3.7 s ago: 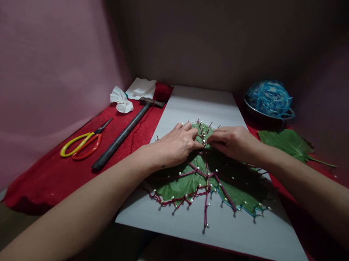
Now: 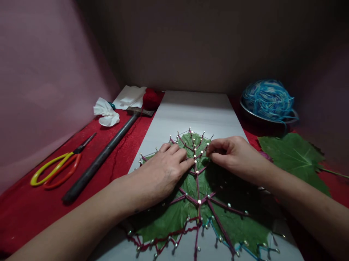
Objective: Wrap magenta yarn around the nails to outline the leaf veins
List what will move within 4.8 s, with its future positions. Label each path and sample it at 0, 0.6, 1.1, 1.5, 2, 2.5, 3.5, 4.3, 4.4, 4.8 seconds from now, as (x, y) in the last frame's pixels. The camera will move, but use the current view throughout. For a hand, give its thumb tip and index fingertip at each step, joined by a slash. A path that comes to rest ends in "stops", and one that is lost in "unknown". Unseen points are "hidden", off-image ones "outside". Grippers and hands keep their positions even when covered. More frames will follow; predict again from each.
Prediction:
magenta yarn: (204, 154) (202, 153) (204, 152) (204, 153) (204, 158) (206, 157) (202, 158) (198, 155) (197, 154) (196, 148)
left hand: (182, 169)/(196, 164) (181, 167)/(195, 165) (180, 167)/(193, 167) (181, 168)/(194, 166) (180, 167)/(194, 166) (188, 156)/(194, 153) (194, 158)/(197, 159) (197, 160)/(195, 164) (194, 156)/(193, 161) (193, 152)/(190, 156)
right hand: (213, 156)/(207, 160) (211, 149)/(208, 153) (210, 149)/(209, 154) (214, 149)/(211, 152) (222, 156)/(209, 159) (220, 157)/(209, 159) (222, 163)/(209, 166) (202, 153)/(196, 154) (201, 153)/(196, 154) (208, 154)/(197, 154)

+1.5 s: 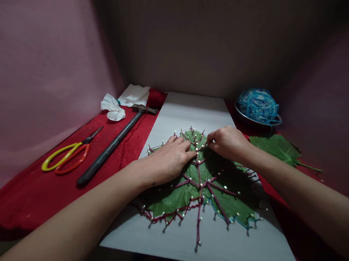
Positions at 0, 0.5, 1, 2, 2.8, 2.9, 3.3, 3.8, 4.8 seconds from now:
magenta yarn: (204, 146) (204, 150) (206, 150) (203, 150) (199, 148) (199, 147) (197, 142) (200, 147) (204, 146)
left hand: (185, 158)/(195, 158) (184, 157)/(196, 157) (191, 147)/(196, 146) (195, 150)/(198, 151) (198, 152)/(196, 155) (196, 149)/(194, 153) (194, 146)/(191, 150) (194, 150)/(193, 151) (198, 151)/(197, 153)
right hand: (213, 143)/(209, 147) (219, 150)/(208, 152) (218, 151)/(207, 153) (219, 155)/(209, 158) (203, 145)/(197, 147) (202, 146)/(197, 147) (208, 147)/(198, 147) (216, 152)/(206, 154) (213, 148)/(205, 150)

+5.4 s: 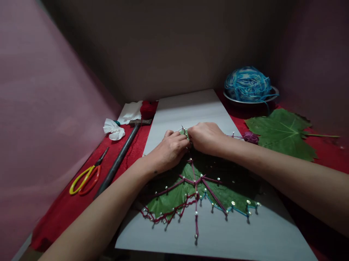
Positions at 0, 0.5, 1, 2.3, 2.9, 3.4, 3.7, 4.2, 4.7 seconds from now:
magenta yarn: (190, 140) (194, 145) (196, 145) (193, 147) (195, 146) (197, 146) (202, 140) (201, 136) (194, 137)
left hand: (189, 147)/(187, 151) (188, 148)/(193, 149) (185, 147)/(195, 148) (177, 144)/(186, 143) (192, 153)/(192, 145) (194, 156)/(197, 149) stops
right hand: (192, 139)/(192, 140) (206, 144)/(197, 149) (207, 145)/(199, 150) (206, 145)/(196, 148) (206, 144)/(196, 148) (209, 145)/(198, 148) (209, 138)/(204, 142) (204, 131)/(204, 134) (199, 135)/(199, 138)

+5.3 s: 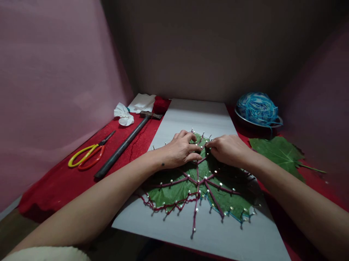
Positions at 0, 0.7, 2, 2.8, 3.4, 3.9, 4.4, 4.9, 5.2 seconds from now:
magenta yarn: (206, 146) (208, 143) (210, 141) (212, 145) (214, 145) (212, 141) (211, 142) stops
left hand: (202, 159)/(203, 152) (209, 158)/(206, 149) (210, 159)/(203, 151) (208, 156)/(207, 147) (212, 150)/(210, 146) (210, 150)/(209, 146) (207, 143)/(209, 143) (212, 146)/(211, 146) (209, 146)/(209, 144)
right hand: (213, 149)/(205, 149) (214, 145)/(207, 145) (213, 139)/(214, 143) (219, 145)/(212, 146) (219, 143)/(214, 144) (216, 135)/(212, 135) (214, 141)/(211, 143) (219, 145)/(213, 145) (219, 147)/(213, 149)

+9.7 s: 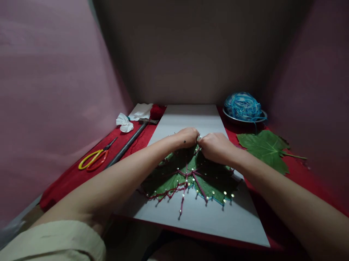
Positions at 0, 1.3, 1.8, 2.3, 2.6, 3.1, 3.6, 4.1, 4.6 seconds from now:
right hand: (204, 147)/(201, 149) (207, 148)/(202, 150) (207, 149)/(202, 150) (207, 149)/(202, 151) (204, 147)/(200, 150) (198, 141)/(194, 142) (197, 141)/(193, 142) stops

